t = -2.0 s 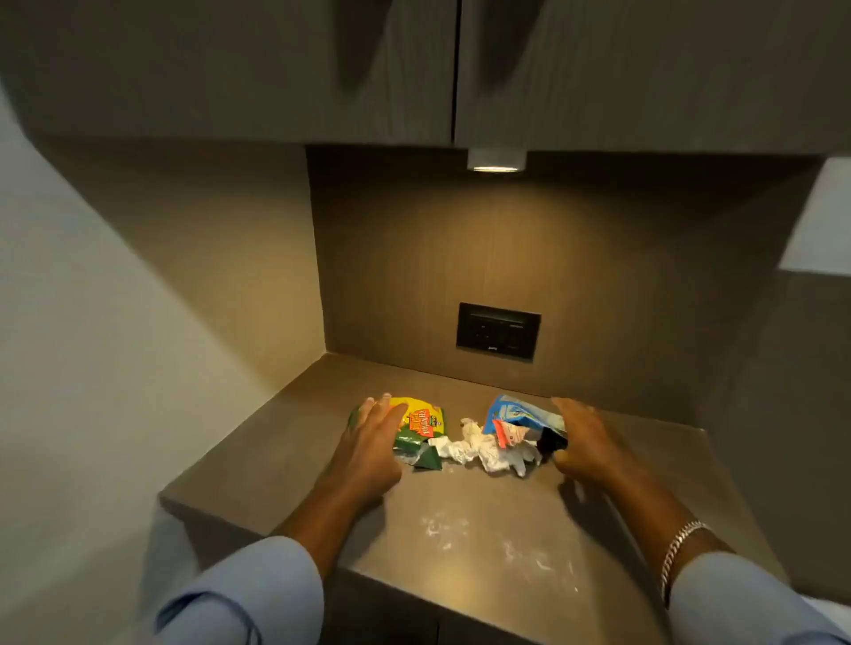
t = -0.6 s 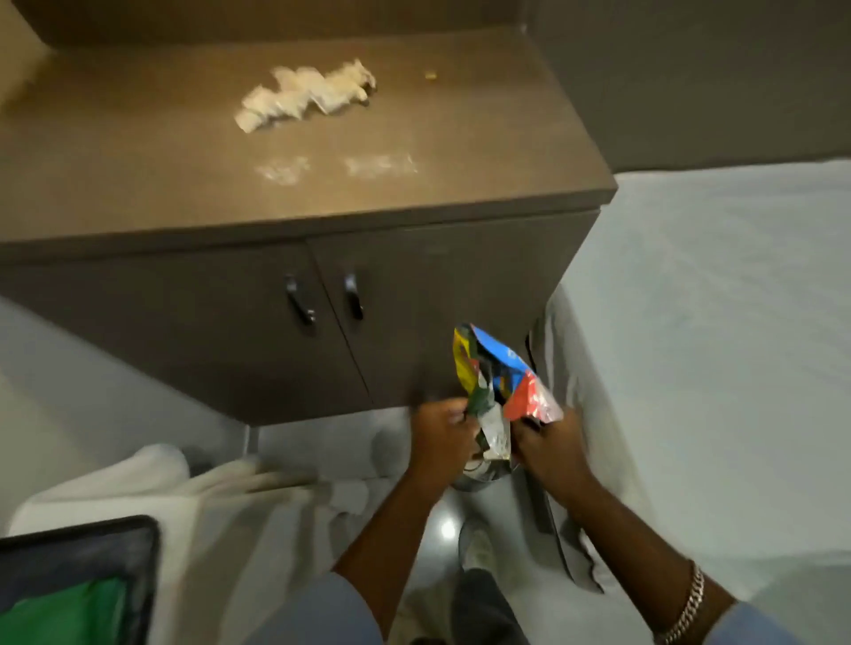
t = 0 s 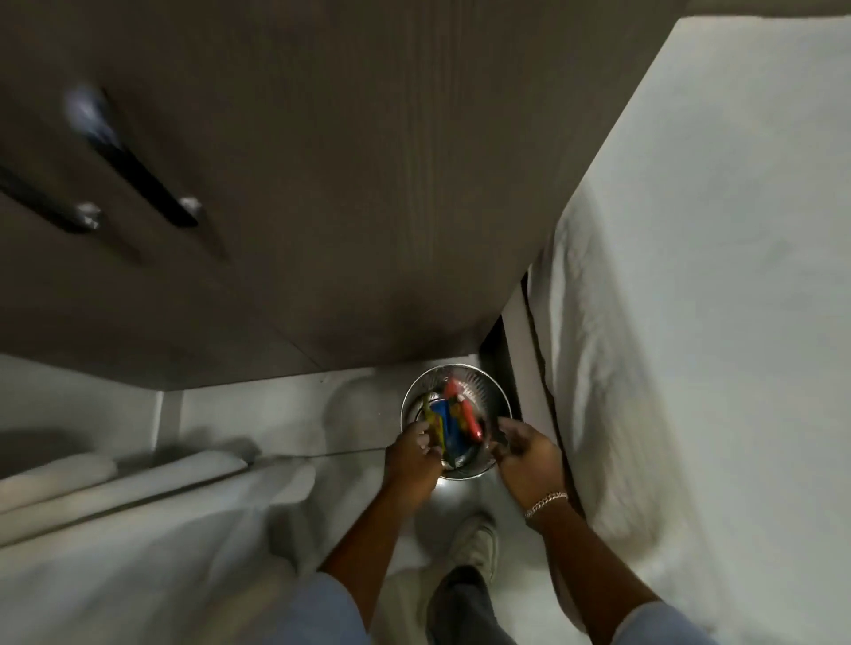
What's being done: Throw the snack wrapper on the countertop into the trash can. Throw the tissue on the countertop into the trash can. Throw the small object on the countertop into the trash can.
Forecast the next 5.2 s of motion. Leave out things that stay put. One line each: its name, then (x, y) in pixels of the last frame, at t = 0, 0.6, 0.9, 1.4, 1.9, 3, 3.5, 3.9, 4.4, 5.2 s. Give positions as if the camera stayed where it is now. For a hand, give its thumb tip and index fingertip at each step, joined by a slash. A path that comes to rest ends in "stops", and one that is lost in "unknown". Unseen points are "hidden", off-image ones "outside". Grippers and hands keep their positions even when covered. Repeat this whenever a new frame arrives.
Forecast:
crumpled white tissue: outside outside outside outside hidden (433, 447) stops
small orange stick-shaped piece: hidden hidden hidden hidden outside outside outside outside outside (474, 340)

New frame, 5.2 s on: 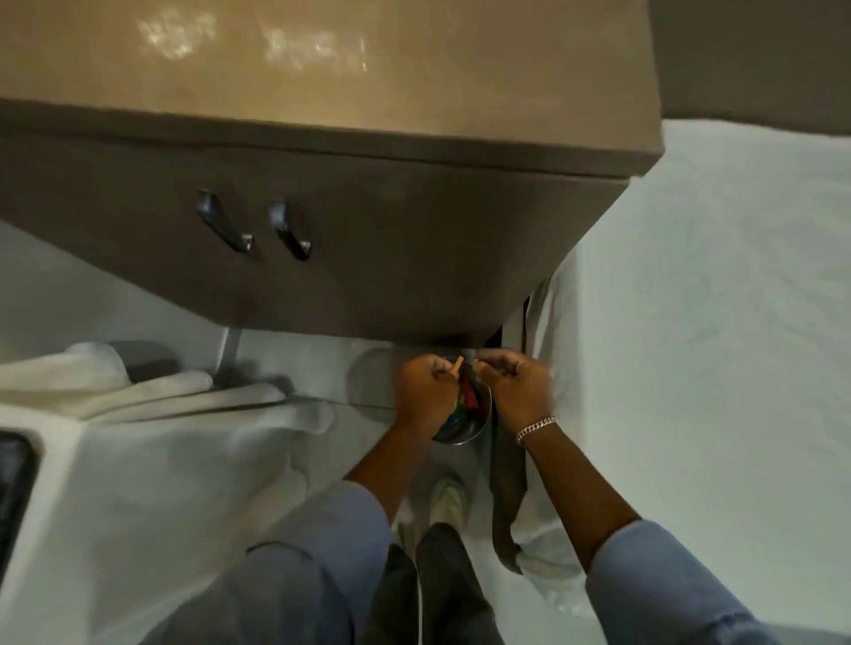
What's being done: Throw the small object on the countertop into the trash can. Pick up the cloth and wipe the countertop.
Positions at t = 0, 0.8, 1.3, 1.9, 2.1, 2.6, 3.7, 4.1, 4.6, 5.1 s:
folded green cloth: outside outside outside (380, 416) (439, 393) (438, 405) outside (220, 320) outside (306, 326)
metal mesh trash can: (463, 410) (463, 410) (463, 410) (447, 405) (441, 403) (427, 409) (275, 319) (278, 326) (299, 328) (290, 353)
left hand: (450, 373)/(455, 373) outside outside (371, 412)/(369, 392) (402, 396)/(400, 401) (392, 429)/(378, 408) (159, 373)/(163, 312) (176, 382)/(175, 315) (209, 364)/(203, 327) (219, 392)/(213, 333)
right hand: (481, 365)/(478, 354) outside outside (380, 459)/(377, 388) (451, 417)/(447, 386) (437, 417)/(436, 408) outside (285, 337)/(205, 298) (342, 47)/outside (343, 362)/(291, 317)

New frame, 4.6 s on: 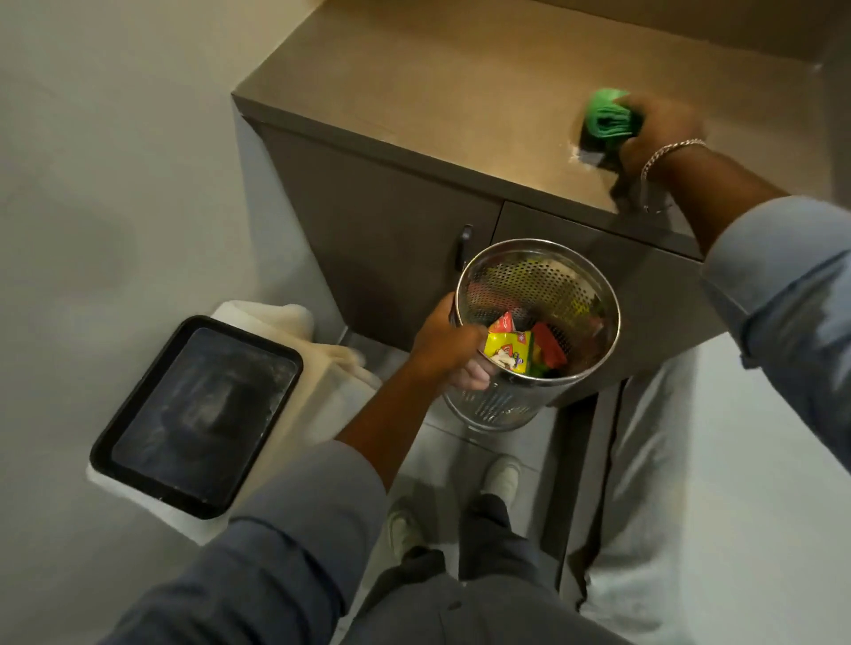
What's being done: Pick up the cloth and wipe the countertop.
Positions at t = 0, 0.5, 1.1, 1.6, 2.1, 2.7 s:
folded green cloth: (610, 117) (550, 330) (630, 232) (559, 427) (518, 455) (213, 406)
metal mesh trash can: (532, 330) (527, 347) (589, 378) (548, 436) (527, 440) hidden
left hand: (483, 335)/(479, 310) (489, 354)/(479, 316) (541, 390)/(515, 347) (533, 441)/(511, 419) (489, 439)/(496, 440) (196, 414)/(169, 387)
right hand: (617, 161)/(619, 109) (573, 360)/(546, 319) (635, 278)/(619, 227) (566, 448)/(564, 416) (536, 478)/(526, 447) (228, 386)/(223, 351)

